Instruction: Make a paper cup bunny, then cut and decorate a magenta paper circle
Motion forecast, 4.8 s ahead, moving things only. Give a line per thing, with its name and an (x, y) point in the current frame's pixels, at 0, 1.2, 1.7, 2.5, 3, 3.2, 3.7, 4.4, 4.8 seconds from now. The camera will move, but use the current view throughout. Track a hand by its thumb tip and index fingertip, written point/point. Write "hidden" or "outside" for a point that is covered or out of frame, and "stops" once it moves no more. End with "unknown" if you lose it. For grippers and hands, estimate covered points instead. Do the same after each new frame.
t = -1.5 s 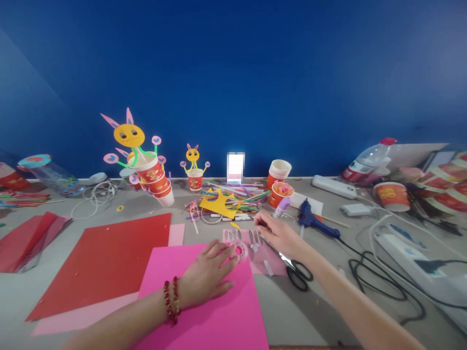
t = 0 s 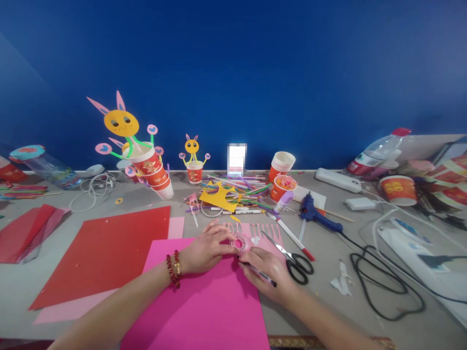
white pen with black grip: (259, 272) (273, 241) (268, 237) (271, 265) (280, 253) (268, 255) (265, 253) (259, 230) (228, 218)
left hand: (227, 251)/(240, 253) (223, 250)/(244, 253) (223, 249)/(244, 252) (224, 250)/(244, 252) (225, 251)/(244, 252) (227, 252)/(246, 250) (233, 269)/(243, 250) (237, 274)/(242, 256) (240, 273)/(241, 256)
right hand: (246, 267)/(241, 269) (259, 240)/(258, 245) (255, 235)/(253, 240) (260, 257)/(257, 263) (265, 248)/(260, 248) (257, 247)/(246, 238) (253, 248)/(241, 237) (246, 231)/(238, 228) (226, 224)/(226, 230)

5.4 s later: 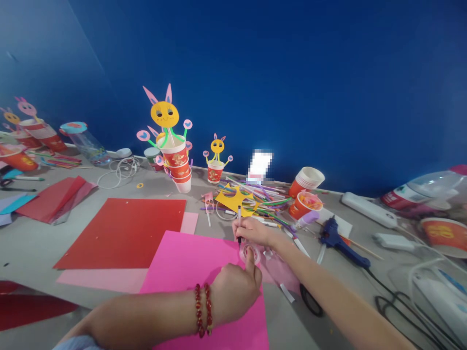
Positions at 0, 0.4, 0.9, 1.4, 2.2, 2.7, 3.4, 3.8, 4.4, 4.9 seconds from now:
white pen with black grip: (239, 226) (248, 225) (264, 228) (270, 236) (285, 255) (295, 274) (254, 294) (257, 296) (284, 274) (278, 272)
left hand: (261, 292)/(252, 266) (262, 294)/(252, 267) (263, 293)/(253, 264) (262, 293)/(254, 261) (247, 282)/(254, 264) (243, 262)/(250, 263) (244, 260)/(250, 264) (243, 259)/(251, 265) (242, 261)/(256, 261) (234, 277)/(250, 261)
right hand: (238, 233)/(238, 240) (244, 230)/(244, 235) (257, 230)/(256, 237) (262, 236)/(261, 243) (273, 252)/(271, 260) (278, 269)/(275, 274) (248, 275)/(244, 283) (252, 279)/(248, 290) (273, 266)/(263, 256) (269, 264)/(255, 251)

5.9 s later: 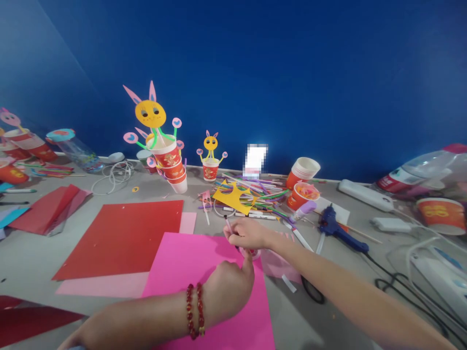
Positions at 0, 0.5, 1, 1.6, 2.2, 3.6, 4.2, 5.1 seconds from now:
white pen with black grip: (231, 230) (231, 229) (238, 220) (294, 286) (279, 301) (309, 251) (301, 244) (301, 244)
small roll of tape: (250, 251) (250, 251) (250, 248) (251, 249) (194, 217) stops
magenta paper sheet: (207, 288) (207, 288) (207, 288) (207, 288) (207, 288) (207, 288) (215, 285) (216, 279)
black-handled scissors: (303, 280) (303, 280) (303, 280) (303, 280) (303, 280) (303, 280) (312, 276) (284, 257)
left hand: (237, 277)/(251, 254) (238, 277)/(251, 254) (235, 279)/(251, 257) (244, 262)/(253, 258) (194, 221)/(198, 222) (228, 256)/(217, 242) (227, 249)/(218, 247) (223, 231)/(219, 239)
right hand: (234, 240)/(238, 242) (233, 238)/(238, 240) (238, 226)/(240, 232) (279, 275)/(267, 266) (271, 292)/(261, 287) (320, 263)/(294, 247) (324, 288)/(317, 282) (288, 262)/(284, 263)

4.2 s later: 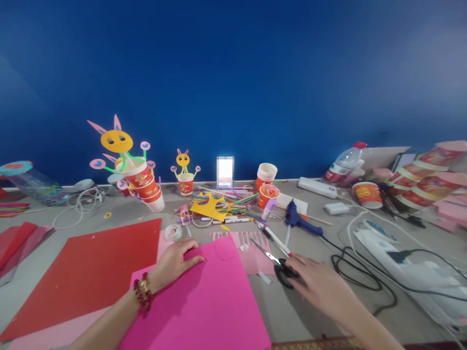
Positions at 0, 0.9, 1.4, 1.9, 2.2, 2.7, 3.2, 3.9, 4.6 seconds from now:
magenta paper sheet: (196, 297) (194, 288) (198, 281) (199, 282) (199, 282) (200, 281) (202, 280) (200, 280) (198, 282)
black-handled scissors: (280, 264) (250, 251) stops
left hand: (204, 257)/(197, 257) (196, 238)/(195, 248) stops
right hand: (291, 273)/(286, 269) (253, 254)/(254, 257) (254, 255)/(253, 261) (249, 254)/(253, 263) (249, 252)/(254, 262) (248, 251)/(253, 261) (249, 250)/(254, 262) (249, 252)/(255, 263) (250, 253)/(260, 262)

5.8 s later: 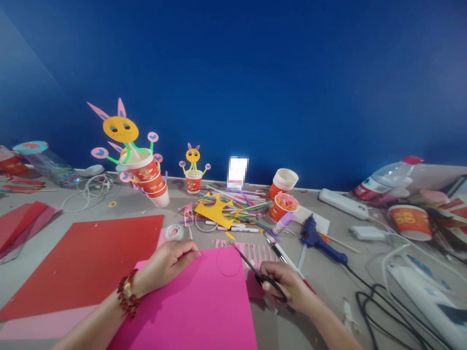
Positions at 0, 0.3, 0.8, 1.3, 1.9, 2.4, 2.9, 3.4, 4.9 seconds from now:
magenta paper sheet: (189, 300) (186, 302) (186, 304) (185, 305) (186, 309) (185, 312) (185, 317) (192, 317) (242, 210)
black-handled scissors: (258, 274) (259, 277) (262, 278) (263, 279) (265, 279) (267, 279) (273, 263) (280, 268) (312, 272)
left hand: (197, 250)/(193, 262) (197, 251)/(193, 263) (197, 254)/(193, 264) (197, 254)/(193, 265) (198, 257)/(195, 267) (200, 258)/(195, 268) (203, 260)/(199, 270) (232, 264)/(222, 268) (178, 277)/(197, 259)
right hand: (261, 283)/(274, 287) (262, 287)/(276, 288) (265, 288)/(277, 289) (266, 290)/(277, 289) (270, 290)/(281, 287) (271, 291)/(283, 287) (275, 277)/(277, 275) (266, 298)/(262, 267) (282, 268)/(291, 259)

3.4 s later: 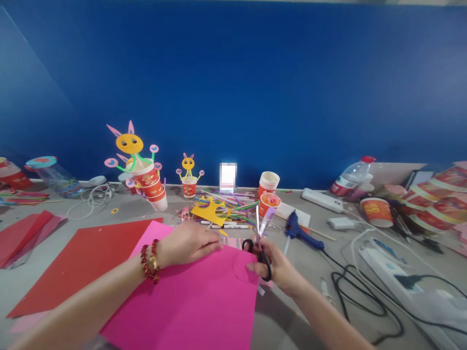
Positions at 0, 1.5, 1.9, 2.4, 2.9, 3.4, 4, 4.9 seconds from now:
magenta paper sheet: (190, 287) (228, 202) (210, 217) (205, 220) (200, 220) (196, 222) stops
black-handled scissors: (259, 246) (281, 246) (267, 253) (257, 305) (248, 303) (242, 300) (242, 298) (243, 302)
left hand: (221, 245)/(214, 252) (178, 254)/(193, 245) (211, 262)/(218, 289) (211, 263)/(218, 301) (210, 265)/(219, 299) (209, 267)/(216, 298) (211, 269)/(217, 301) (211, 272)/(218, 300)
right hand: (247, 267)/(246, 249) (260, 245)/(268, 239) (247, 259)/(253, 252) (254, 311)/(251, 320) (245, 306)/(240, 322) (240, 300)/(230, 318) stops

